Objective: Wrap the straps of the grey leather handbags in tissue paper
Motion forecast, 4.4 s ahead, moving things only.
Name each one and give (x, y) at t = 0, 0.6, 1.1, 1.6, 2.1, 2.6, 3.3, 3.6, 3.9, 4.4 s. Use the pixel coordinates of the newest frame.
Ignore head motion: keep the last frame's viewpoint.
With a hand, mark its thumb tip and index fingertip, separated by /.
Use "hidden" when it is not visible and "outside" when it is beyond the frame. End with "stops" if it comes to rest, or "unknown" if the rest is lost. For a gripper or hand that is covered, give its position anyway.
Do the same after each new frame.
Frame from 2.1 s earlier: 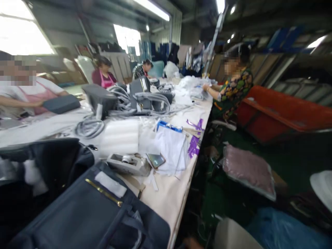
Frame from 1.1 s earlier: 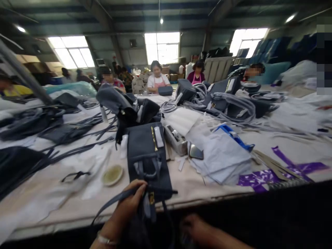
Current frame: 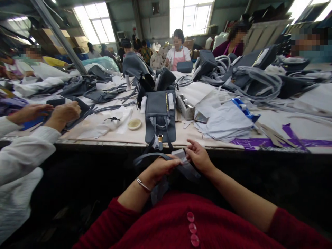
strip of white tissue paper: (183, 160) (183, 168) (182, 154) (171, 149) (154, 158) (152, 156) (170, 158) (175, 165) (178, 163) (175, 160)
left hand: (180, 161)/(181, 165) (173, 153)/(173, 156) (171, 158)/(176, 152) (174, 158)/(176, 160) (156, 170)/(158, 171) (152, 163)/(154, 165) (155, 145)/(157, 145) (150, 133)/(151, 135) (148, 136)/(148, 137) (150, 138)/(150, 141)
right hand: (185, 151)/(185, 142) (183, 158)/(178, 156) (183, 153)/(184, 161) (178, 159)/(183, 166) (131, 133)/(130, 126) (131, 128)/(131, 126) (172, 145)/(178, 150) (177, 148)/(184, 152) (180, 149)/(185, 153) (178, 153)/(182, 155)

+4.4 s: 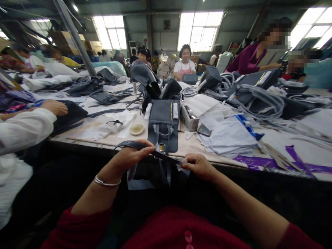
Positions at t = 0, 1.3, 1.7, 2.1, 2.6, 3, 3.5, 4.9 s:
grey leather handbag with gold zipper: (163, 124) (161, 126) (161, 126) (160, 127) (159, 128) (159, 131) (158, 131) (157, 128)
strip of white tissue paper: (177, 174) (178, 181) (179, 181) (187, 186) (180, 191) (170, 202) (162, 199) (158, 185)
left hand: (155, 149)/(155, 151) (159, 156)/(158, 165) (169, 162)/(170, 170) (146, 158)/(151, 162) (136, 203)/(140, 196) (149, 213)/(143, 217) (160, 170)/(162, 170) (156, 170)/(159, 167)
right hand: (181, 166)/(185, 169) (176, 170)/(180, 177) (175, 162)/(177, 170) (183, 158)/(183, 163) (174, 168)/(174, 175) (161, 181)/(163, 186) (157, 172)/(156, 173) (158, 166)/(156, 164)

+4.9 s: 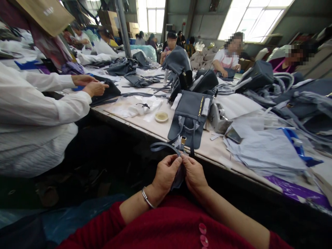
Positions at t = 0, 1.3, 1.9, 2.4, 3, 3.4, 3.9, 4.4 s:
strip of white tissue paper: (179, 173) (173, 169) (171, 166) (171, 171) (176, 169) (178, 169) (178, 168) (182, 159)
left hand: (181, 158)/(182, 156) (172, 164)/(172, 166) (171, 158)/(170, 161) (172, 159)/(171, 160) (178, 162)/(176, 163) (179, 156)/(178, 157) (181, 155)/(179, 157) (183, 151)/(185, 154)
right hand: (182, 155)/(180, 153) (173, 151)/(176, 153) (184, 145)/(179, 140) (180, 166)/(175, 152) (180, 170)/(175, 164) (201, 141)/(202, 129) (204, 143)/(202, 135) (203, 136)/(200, 132)

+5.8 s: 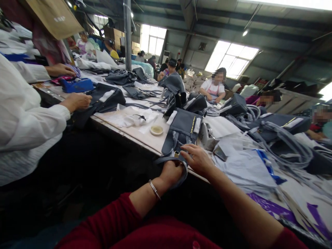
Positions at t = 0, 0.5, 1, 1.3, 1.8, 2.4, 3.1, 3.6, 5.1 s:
strip of white tissue paper: (182, 174) (183, 178) (182, 180) (186, 173) (184, 173) (182, 172) (175, 169) (178, 163) (180, 152)
left hand: (183, 164)/(185, 165) (185, 168)/(188, 171) (188, 162)/(187, 167) (188, 163)/(188, 167) (186, 161)/(186, 165) (183, 159)/(183, 163) (180, 152)/(178, 155) (184, 147)/(180, 150) (183, 138)/(181, 140)
right hand: (181, 155)/(179, 151) (185, 160)/(180, 156) (190, 158)/(191, 157) (194, 146)/(191, 149) (192, 143)/(189, 148) (187, 148)/(191, 154) (181, 150)/(184, 154) (183, 142)/(188, 148) (187, 138)/(186, 139)

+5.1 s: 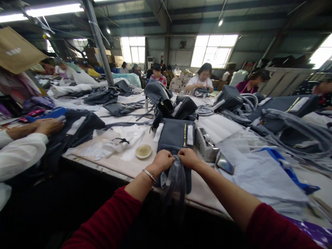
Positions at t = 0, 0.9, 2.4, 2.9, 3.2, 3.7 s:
grey leather handbag with gold zipper: (175, 149) (176, 150) (175, 148) (176, 152) (176, 154) (178, 157)
strip of white tissue paper: (174, 181) (172, 186) (170, 175) (167, 183) stops
left hand: (175, 159)/(173, 163) (176, 162)/(173, 159) (167, 149)/(165, 145) (161, 206)/(156, 202) (178, 213)/(169, 205) (176, 207)/(169, 200)
right hand: (180, 157)/(179, 159) (176, 167)/(178, 168) (179, 175)/(179, 172) (176, 169)/(178, 173) (178, 172)/(177, 175) (184, 171)/(183, 177)

